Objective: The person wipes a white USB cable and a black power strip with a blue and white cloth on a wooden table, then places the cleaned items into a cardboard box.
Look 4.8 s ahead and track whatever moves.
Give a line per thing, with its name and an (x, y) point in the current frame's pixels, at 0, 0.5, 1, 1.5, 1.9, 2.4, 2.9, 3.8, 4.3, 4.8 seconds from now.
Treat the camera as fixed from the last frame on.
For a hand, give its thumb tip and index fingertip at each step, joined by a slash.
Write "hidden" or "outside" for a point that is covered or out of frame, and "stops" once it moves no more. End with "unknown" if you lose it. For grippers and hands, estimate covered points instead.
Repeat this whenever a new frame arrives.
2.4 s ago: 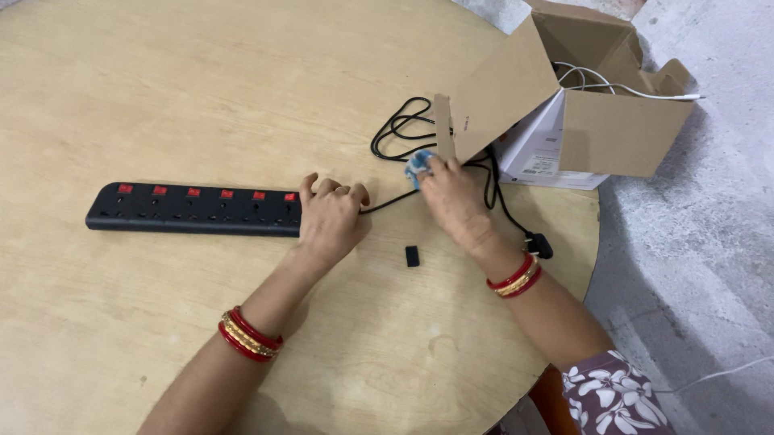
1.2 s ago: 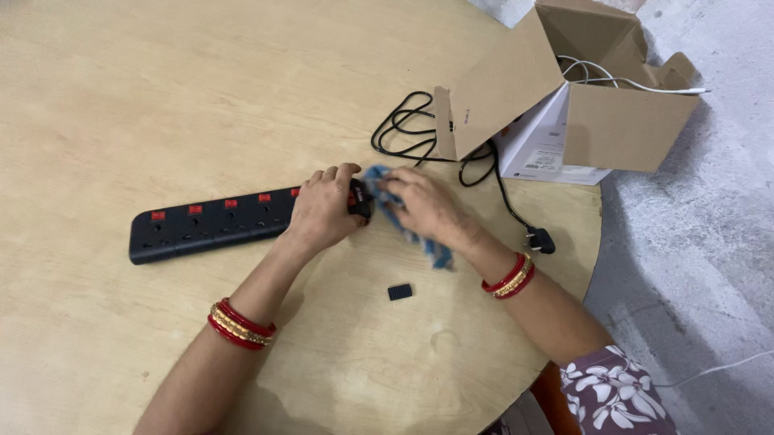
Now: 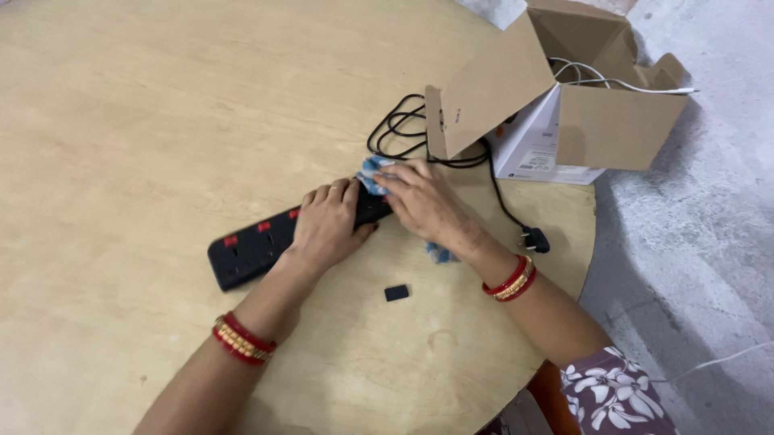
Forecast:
black power strip with cord: (312, 230) (323, 228) (329, 224) (354, 208) (364, 197) (368, 196) (372, 192) (374, 189) (375, 189) (363, 196)
blue and white cloth: (377, 176) (367, 180) (388, 165) (399, 160) (354, 190) (337, 197) (335, 191) (288, 193) (312, 197) (374, 168)
left hand: (373, 228)/(353, 179) (370, 231)/(350, 183) (362, 236)/(350, 189) (356, 242)/(325, 185) (352, 237)/(329, 187) (333, 243)/(307, 154) (328, 234)/(272, 167) (310, 231)/(259, 155) (308, 234)/(297, 178) (323, 239)/(319, 188)
right hand: (387, 197)/(372, 174) (377, 209)/(361, 185) (393, 195)/(385, 167) (404, 180)/(398, 159) (361, 222)/(348, 195) (351, 236)/(334, 207) (347, 229)/(331, 194) (310, 230)/(281, 217) (325, 225)/(302, 210) (380, 199)/(368, 170)

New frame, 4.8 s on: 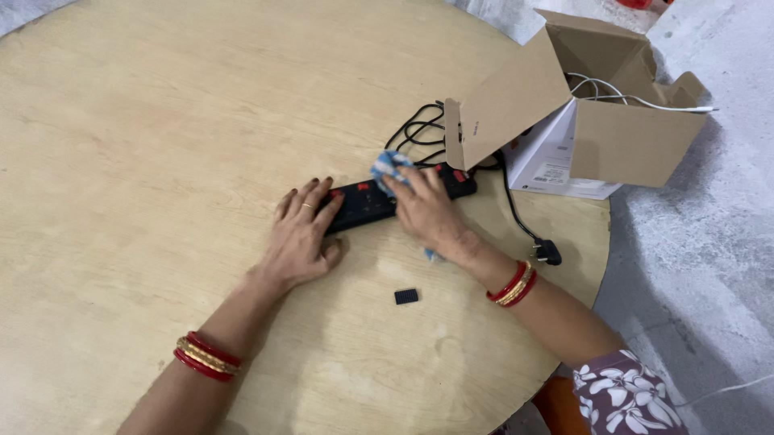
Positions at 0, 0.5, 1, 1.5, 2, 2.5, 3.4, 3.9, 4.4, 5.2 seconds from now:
black power strip with cord: (380, 199) (365, 207) (353, 214) (352, 211) (351, 211) (356, 212) (365, 206) stops
blue and white cloth: (391, 172) (429, 165) (394, 171) (382, 177) (367, 181) (370, 182) (358, 179) (314, 191) (341, 198) (353, 203)
left hand: (340, 241)/(337, 191) (345, 239)/(331, 196) (380, 236)/(363, 196) (376, 237)/(363, 197) (374, 235)/(358, 193) (368, 228)/(349, 189) (292, 187)/(274, 167) (237, 191)/(253, 170) (288, 190)/(289, 176) (342, 244)/(322, 193)
right hand: (396, 202)/(384, 174) (422, 183)/(420, 156) (408, 201)/(387, 173) (391, 208)/(374, 186) (375, 218)/(359, 193) (389, 213)/(358, 186) (373, 212)/(353, 179) (326, 223)/(301, 188) (362, 221)/(336, 208) (374, 233)/(341, 213)

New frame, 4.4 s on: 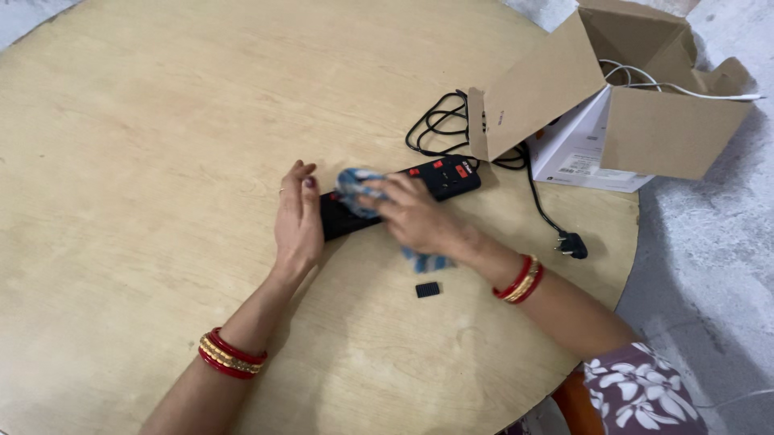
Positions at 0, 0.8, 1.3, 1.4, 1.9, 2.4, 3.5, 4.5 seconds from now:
blue and white cloth: (359, 191) (372, 196) (455, 176) (450, 170) (376, 194) (389, 189) (443, 155) (426, 169)
left hand: (309, 181)/(309, 167) (359, 237)/(341, 185) (366, 231)/(346, 189) (368, 230)/(345, 192) (366, 231)/(345, 196) (334, 230)/(349, 196) (312, 213)/(332, 193) (315, 246)/(332, 183)
right hand: (380, 215)/(354, 201) (392, 227)/(359, 205) (456, 176)/(447, 148) (452, 179)/(439, 154) (394, 207)/(364, 199) (414, 196)/(378, 185) (452, 181)/(430, 155) (433, 192)/(409, 172)

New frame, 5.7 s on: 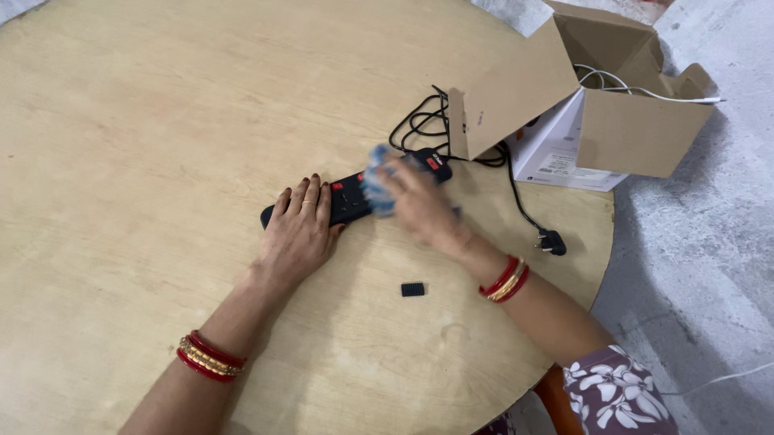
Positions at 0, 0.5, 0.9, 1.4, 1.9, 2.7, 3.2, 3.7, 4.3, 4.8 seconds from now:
black power strip with cord: (358, 196) (359, 196) (359, 197) (361, 195) (363, 198) (279, 216) (279, 221) (249, 228) (241, 230) (237, 235)
blue and white cloth: (381, 182) (415, 162) (349, 193) (316, 203) (331, 203) (356, 185) (386, 174) (400, 178) (419, 183) (415, 179)
left hand: (341, 224)/(323, 184) (342, 224)/(323, 183) (268, 172)/(290, 158) (214, 164)/(274, 150) (266, 173)/(294, 153) (355, 237)/(339, 188) (353, 230)/(336, 190) (353, 232)/(350, 196) (382, 225)/(374, 191) (399, 230)/(385, 205)
right hand: (396, 194)/(371, 166) (426, 167)/(411, 137) (374, 209)/(345, 189) (320, 223)/(302, 198) (340, 214)/(315, 213) (367, 218)/(349, 191) (400, 203)/(378, 176) (414, 199)/(392, 175) (439, 203)/(410, 174) (433, 208)/(406, 183)

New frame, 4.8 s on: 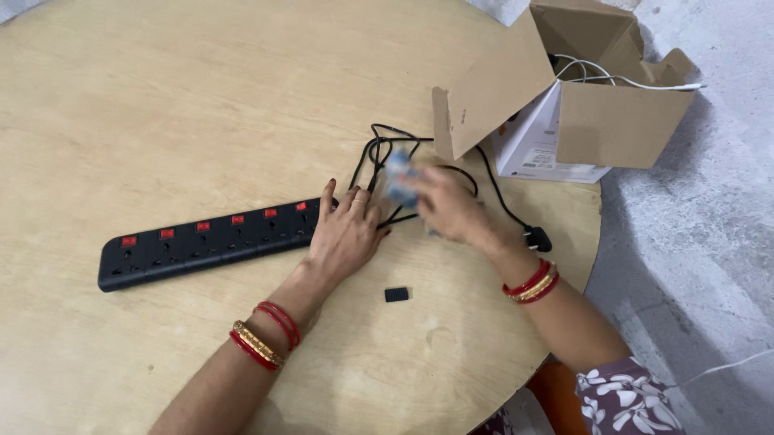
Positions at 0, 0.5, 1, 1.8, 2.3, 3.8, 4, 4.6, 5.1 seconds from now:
black power strip with cord: (221, 242) (211, 247) (204, 250) (201, 249) (198, 248) (193, 246) (194, 245) (193, 246) (183, 249)
blue and white cloth: (402, 179) (433, 180) (435, 209) (427, 175) (402, 168) (385, 172) (386, 179) (430, 187) (408, 180)
left hand: (387, 230)/(373, 206) (376, 240)/(366, 222) (390, 228)/(392, 212) (388, 209)/(376, 186) (375, 221)/(362, 204) (374, 212)/(370, 201) (369, 227)/(365, 198) (366, 200)/(365, 186) (378, 195)/(380, 183)
right hand: (420, 207)/(392, 183) (452, 196)/(430, 172) (439, 208)/(416, 195) (439, 189)/(421, 168) (420, 195)/(396, 176) (405, 197)/(378, 185) (411, 207)/(384, 193) (426, 192)/(416, 162) (421, 185)/(403, 169)

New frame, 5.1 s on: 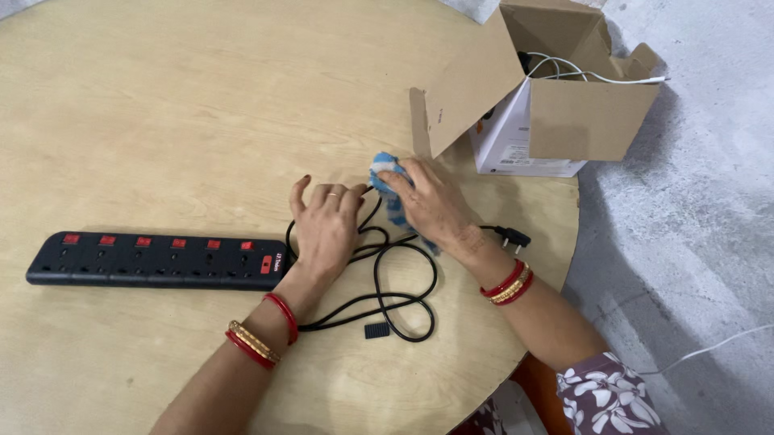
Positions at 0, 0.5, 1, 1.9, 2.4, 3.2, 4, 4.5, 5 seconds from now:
blue and white cloth: (389, 181) (439, 226) (434, 219) (393, 195) (420, 174) (381, 192) (389, 230) (385, 202) (383, 200)
left hand: (360, 198)/(361, 185) (331, 183)/(337, 175) (316, 178)/(319, 173) (367, 206)/(371, 196) (361, 203)/(363, 193) (371, 220)/(364, 193) (356, 217)/(363, 208) (362, 223)/(357, 205) (349, 226)/(352, 198)
right hand: (403, 186)/(383, 170) (441, 218)/(436, 194) (439, 224)/(418, 190) (408, 213)/(385, 174) (434, 177)/(407, 150) (396, 200)/(367, 182) (419, 237)/(384, 248) (408, 214)/(386, 216) (403, 215)/(382, 214)

